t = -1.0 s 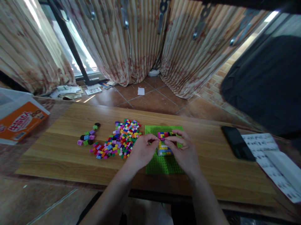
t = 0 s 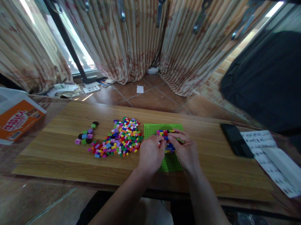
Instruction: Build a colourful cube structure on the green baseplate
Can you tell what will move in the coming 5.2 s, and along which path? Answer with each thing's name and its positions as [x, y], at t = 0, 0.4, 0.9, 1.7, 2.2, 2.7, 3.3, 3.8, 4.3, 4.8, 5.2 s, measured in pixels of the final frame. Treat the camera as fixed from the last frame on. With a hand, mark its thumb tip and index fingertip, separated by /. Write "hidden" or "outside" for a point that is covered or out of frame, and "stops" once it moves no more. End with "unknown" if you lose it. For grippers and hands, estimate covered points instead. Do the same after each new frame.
small white brick: hidden [158, 143] [156, 142] [155, 143] [152, 142] [152, 143] [152, 139] [151, 136] [150, 136] [160, 139] [167, 137]
left hand: [164, 141]/[167, 142] [163, 140]/[166, 141] [162, 140]/[165, 142] [161, 140]/[164, 142] [159, 139]/[162, 142] [159, 140]/[162, 142] [158, 139]/[160, 141] [151, 134]/[154, 132] [160, 137]/[159, 134] [160, 136]/[158, 137] [148, 132]/[147, 133]
right hand: [169, 136]/[168, 135] [168, 136]/[166, 135] [167, 138]/[165, 136] [166, 138]/[164, 136] [163, 138]/[162, 136] [164, 138]/[163, 135] [164, 137]/[165, 134] [177, 132]/[174, 131] [159, 140]/[156, 136] [163, 139]/[159, 138] [168, 138]/[165, 137]

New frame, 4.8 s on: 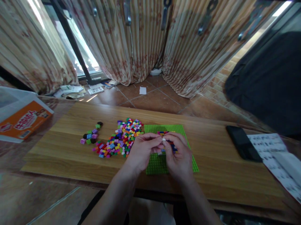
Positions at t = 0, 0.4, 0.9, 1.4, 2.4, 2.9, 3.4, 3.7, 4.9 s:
small white brick: [164, 140] [170, 138] [162, 142] [161, 141] hidden hidden hidden [161, 142] [161, 142]
left hand: [164, 138]/[161, 138] [151, 133]/[150, 134] [157, 137]/[155, 141] [159, 140]/[159, 143] [157, 141]/[160, 144] [158, 141]/[161, 143] [158, 140]/[161, 143] [158, 140]/[160, 143] [159, 141]/[164, 144]
right hand: [166, 141]/[163, 139] [172, 140]/[169, 139] [164, 142]/[160, 140] [165, 141]/[162, 140] [161, 140]/[159, 141] [163, 140]/[160, 141] [165, 139]/[165, 136] [163, 142]/[160, 141] [163, 142]/[162, 142]

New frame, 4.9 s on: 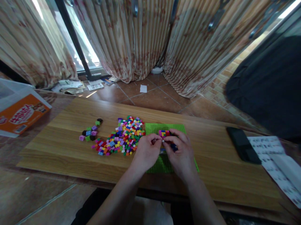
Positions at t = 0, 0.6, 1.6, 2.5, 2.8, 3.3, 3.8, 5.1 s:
left hand: [160, 140]/[165, 143] [167, 139]/[162, 143] [166, 138]/[163, 141] [162, 140]/[165, 141] stops
right hand: [165, 141]/[163, 141] [166, 143]/[164, 140] [164, 143]/[162, 139] [165, 141]/[162, 141] [164, 141]/[161, 141] [166, 140]/[162, 140] [173, 138]/[172, 133] [167, 136]/[173, 129]

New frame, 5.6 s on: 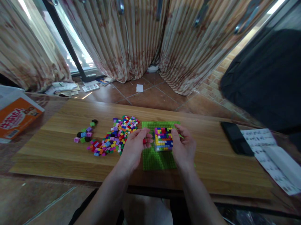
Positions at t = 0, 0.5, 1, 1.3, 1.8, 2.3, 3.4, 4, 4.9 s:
small white brick: hidden [149, 138] [152, 137] [154, 138] [155, 138] [172, 131] [155, 136] hidden hidden
left hand: [148, 130]/[151, 133] [146, 128]/[152, 132] [151, 134]/[151, 139] [153, 136]/[152, 143] [156, 136]/[151, 142] [143, 133]/[139, 138] [155, 136]/[157, 140] stops
right hand: [174, 130]/[173, 126] [155, 139]/[149, 134] [154, 139]/[151, 137] [155, 139]/[153, 136] [157, 139]/[153, 138] [172, 134]/[171, 133] [158, 136]/[156, 135] [159, 135]/[158, 134] [158, 138]/[156, 134]

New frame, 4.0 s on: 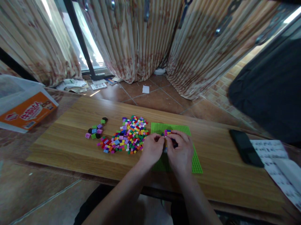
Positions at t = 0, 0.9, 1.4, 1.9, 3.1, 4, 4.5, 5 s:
left hand: [163, 138]/[166, 141] [164, 137]/[166, 141] [163, 134]/[165, 136] [165, 138]/[165, 138] [168, 133]/[162, 145] [164, 138]/[167, 141] [166, 136]/[167, 142] [168, 137]/[167, 141]
right hand: [168, 137]/[166, 137] [167, 140]/[164, 136] [178, 138]/[174, 133] [181, 137]/[176, 134] [166, 141]/[164, 139] [170, 139]/[167, 137] [182, 136]/[180, 134] [181, 135]/[181, 131]

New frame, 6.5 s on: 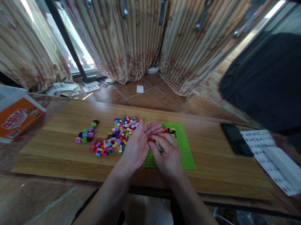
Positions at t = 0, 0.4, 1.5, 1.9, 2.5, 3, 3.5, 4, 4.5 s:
small red brick: [150, 140] [166, 133] [173, 140] [181, 137] [176, 138] hidden hidden hidden hidden
left hand: [142, 119]/[158, 125] [146, 121]/[155, 125] [158, 134]/[158, 135] [158, 135]/[158, 135] [158, 135]/[158, 135] [159, 135]/[159, 135] [159, 135]/[158, 135] [134, 129]/[133, 127] [133, 138]/[136, 136]
right hand: [151, 141]/[149, 138] [168, 137]/[167, 135] [173, 139]/[176, 139] [180, 136]/[181, 137] [175, 136]/[175, 139] [175, 137]/[175, 140] [174, 136]/[173, 139] [186, 130]/[184, 135] [181, 131]/[181, 136]

